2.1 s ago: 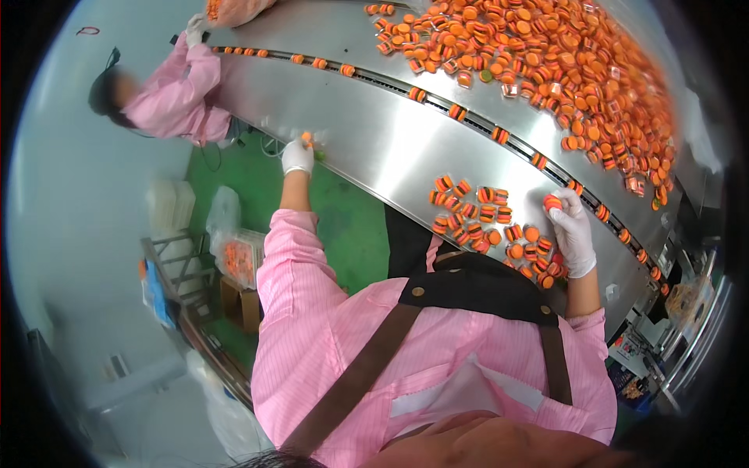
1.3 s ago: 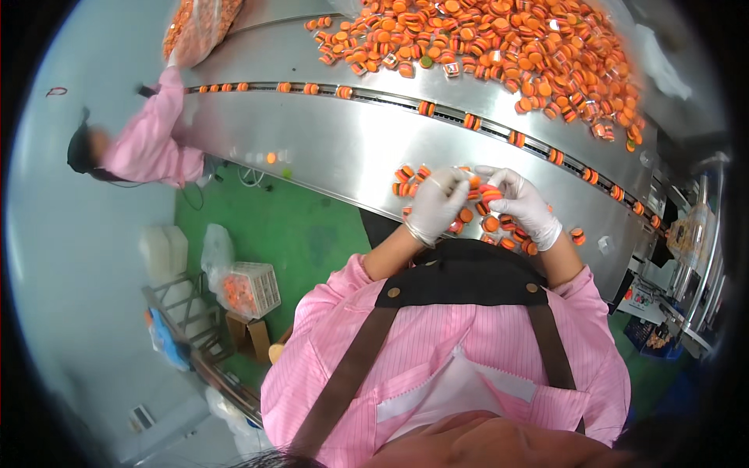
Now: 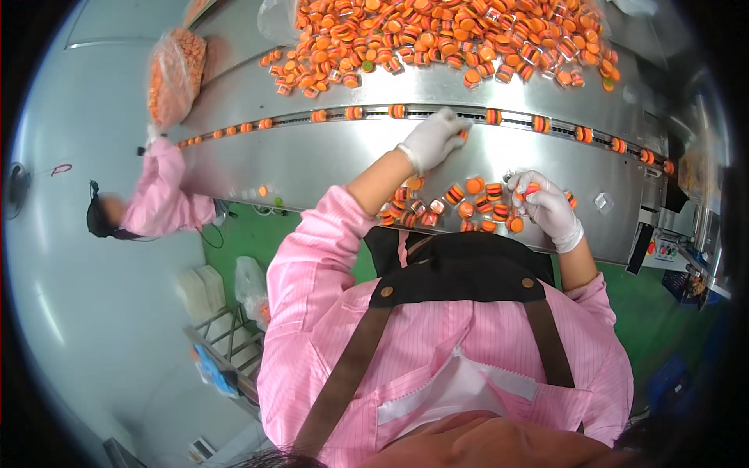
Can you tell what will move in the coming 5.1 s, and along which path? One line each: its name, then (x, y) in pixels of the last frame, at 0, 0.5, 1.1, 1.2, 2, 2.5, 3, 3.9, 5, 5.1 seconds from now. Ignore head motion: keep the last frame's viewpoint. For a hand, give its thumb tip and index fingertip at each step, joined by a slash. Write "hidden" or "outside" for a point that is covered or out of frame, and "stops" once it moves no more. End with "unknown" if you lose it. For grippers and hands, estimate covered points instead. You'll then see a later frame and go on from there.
burger gummy with red top: (531, 190) (516, 211) (505, 179) (501, 179) (470, 192) (476, 187) (537, 126) (587, 142) hidden hidden
orange burger gummy in tray: (463, 133) (462, 128) (480, 128) (480, 128) hidden hidden hidden hidden hidden hidden
orange burger gummy in tray: hidden hidden (395, 168) (395, 168) (395, 168) (395, 168) (398, 160) (378, 116) hidden hidden
orange burger gummy in tray: hidden hidden hidden hidden hidden hidden (521, 182) (510, 160) (513, 174) (512, 174)
left hand: (460, 144)/(467, 132) (474, 122)/(461, 111) (273, 184)/(268, 185) (280, 175)/(276, 175) (459, 161)/(478, 176) (468, 153)/(470, 151) (403, 165)/(399, 151) (375, 114)/(372, 107) (365, 54)/(357, 54) (361, 48)/(353, 48)
right hand: (529, 198)/(524, 193) (524, 205)/(501, 199) (515, 177)/(500, 159) (511, 177)/(496, 160) (475, 203)/(477, 182) (473, 199)/(468, 183) (540, 123)/(550, 117) (507, 167)/(510, 161) (513, 176)/(511, 167) (512, 176)/(511, 167)

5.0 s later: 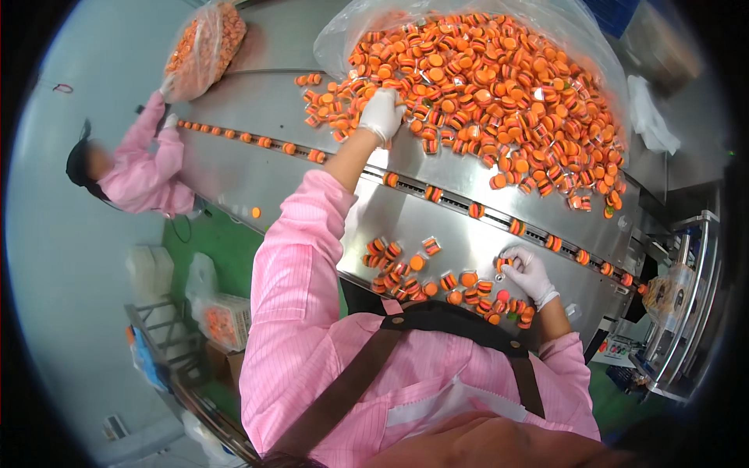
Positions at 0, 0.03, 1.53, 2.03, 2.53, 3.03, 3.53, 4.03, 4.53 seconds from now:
burger gummy with green layer: hidden hidden hidden hidden hidden (390, 159) (413, 251) hidden hidden
left hand: (408, 113)/(400, 109) (406, 105)/(398, 102) (409, 91)/(411, 84) (411, 93)/(411, 87) (411, 92)/(409, 77) (389, 167)/(386, 150) (414, 264)/(408, 247) (437, 274)/(436, 263) (436, 291)/(444, 276)
right hand: (504, 269)/(505, 261) (504, 269)/(505, 260) (502, 271)/(502, 261) (501, 271)/(501, 261) (500, 270)/(501, 260) (500, 269)/(499, 260) (503, 269)/(501, 255) (434, 268)/(433, 248) (429, 279)/(419, 263)

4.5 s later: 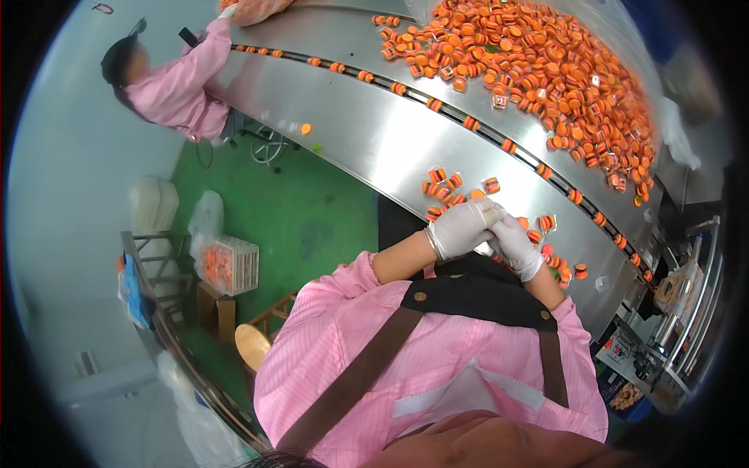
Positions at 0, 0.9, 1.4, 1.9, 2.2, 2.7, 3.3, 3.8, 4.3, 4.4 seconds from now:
burger gummy with green layer: hidden (482, 209) (518, 216) (500, 205) (491, 212) (503, 221) (496, 216) (500, 217) (565, 183) (566, 188)
left hand: (490, 232)/(501, 217) (463, 198)/(464, 176) (307, 133)/(308, 124) (381, 155)/(385, 144) (479, 215)/(486, 203) (503, 227)/(509, 218) (499, 220)/(500, 214) (509, 219)/(490, 186) (441, 165)/(431, 146) (438, 171)/(435, 153)
right hand: (484, 219)/(474, 203) (488, 211)/(476, 199) (524, 219)/(514, 200) (498, 210)/(496, 195) (485, 220)/(489, 207) (504, 232)/(509, 222) (504, 225)/(502, 213) (494, 223)/(489, 212) (559, 182)/(569, 177) (568, 180)/(580, 174)

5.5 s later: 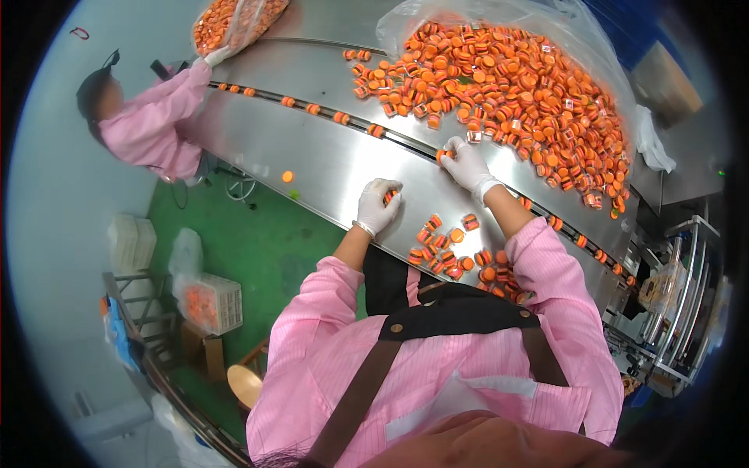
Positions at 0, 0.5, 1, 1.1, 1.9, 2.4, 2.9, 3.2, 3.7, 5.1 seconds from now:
orange burger gummy in tray: (474, 136) (472, 133) (458, 153) (447, 165) (438, 194) (409, 144) (398, 141) (398, 141) hidden hidden
right hand: (443, 159)/(451, 153) (468, 139)/(476, 125) (459, 159)/(471, 161) (450, 175)/(460, 174) (446, 204)/(441, 192) (421, 155)/(427, 148) (451, 123)/(451, 112) (412, 89)/(404, 83) (412, 91)/(411, 90) (453, 109)/(433, 88)

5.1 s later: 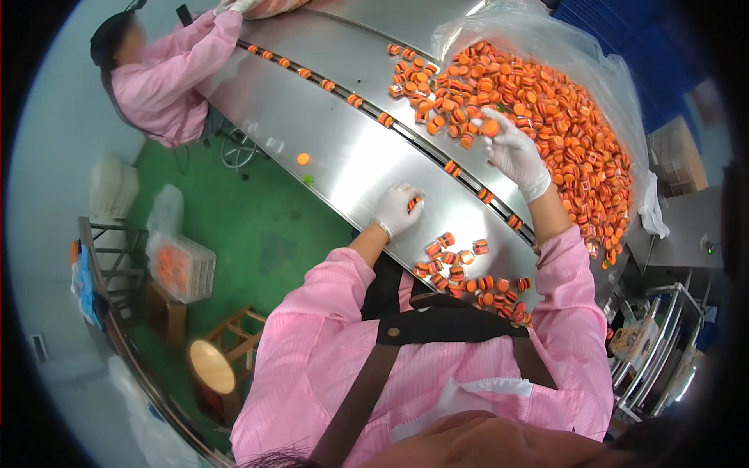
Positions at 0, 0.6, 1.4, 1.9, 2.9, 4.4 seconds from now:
orange burger gummy: (490, 128) (531, 254) (540, 278) (518, 281) (553, 277) hidden
orange burger gummy in tray: hidden hidden hidden (527, 316) (527, 316) (510, 291)
left hand: (419, 204)/(420, 198) (419, 104)/(414, 97) (437, 89)/(437, 79) (515, 282)/(517, 276) (496, 275)/(500, 260) (411, 147)/(403, 132)
right hand: (498, 137)/(482, 110) (536, 255)/(529, 241) (546, 284)/(542, 265) (519, 291)/(520, 268) (552, 276)/(559, 279) (502, 298)/(515, 293)

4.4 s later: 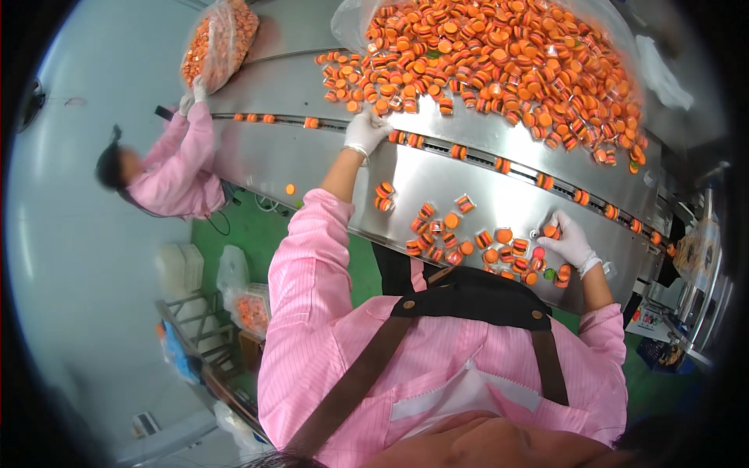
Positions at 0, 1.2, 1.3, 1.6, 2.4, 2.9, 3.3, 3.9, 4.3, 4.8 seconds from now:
orange burger gummy in tray: (394, 136) (472, 155) (472, 155) (472, 155) hidden hidden hidden hidden hidden hidden
orange burger gummy in tray: hidden hidden hidden hidden hidden hidden (363, 134) (381, 138) stops
orange burger gummy in tray: hidden hidden hidden hidden hidden hidden (353, 110) (349, 107) (388, 137) (419, 145)
left hand: (389, 130)/(379, 121) (443, 162)/(441, 145) (444, 158)/(441, 140) (398, 94)/(381, 81) (428, 129)/(414, 121) (396, 114)/(383, 106) (356, 135)/(356, 130) (362, 108)/(349, 111) (389, 144)/(382, 133) (408, 130)/(403, 120)

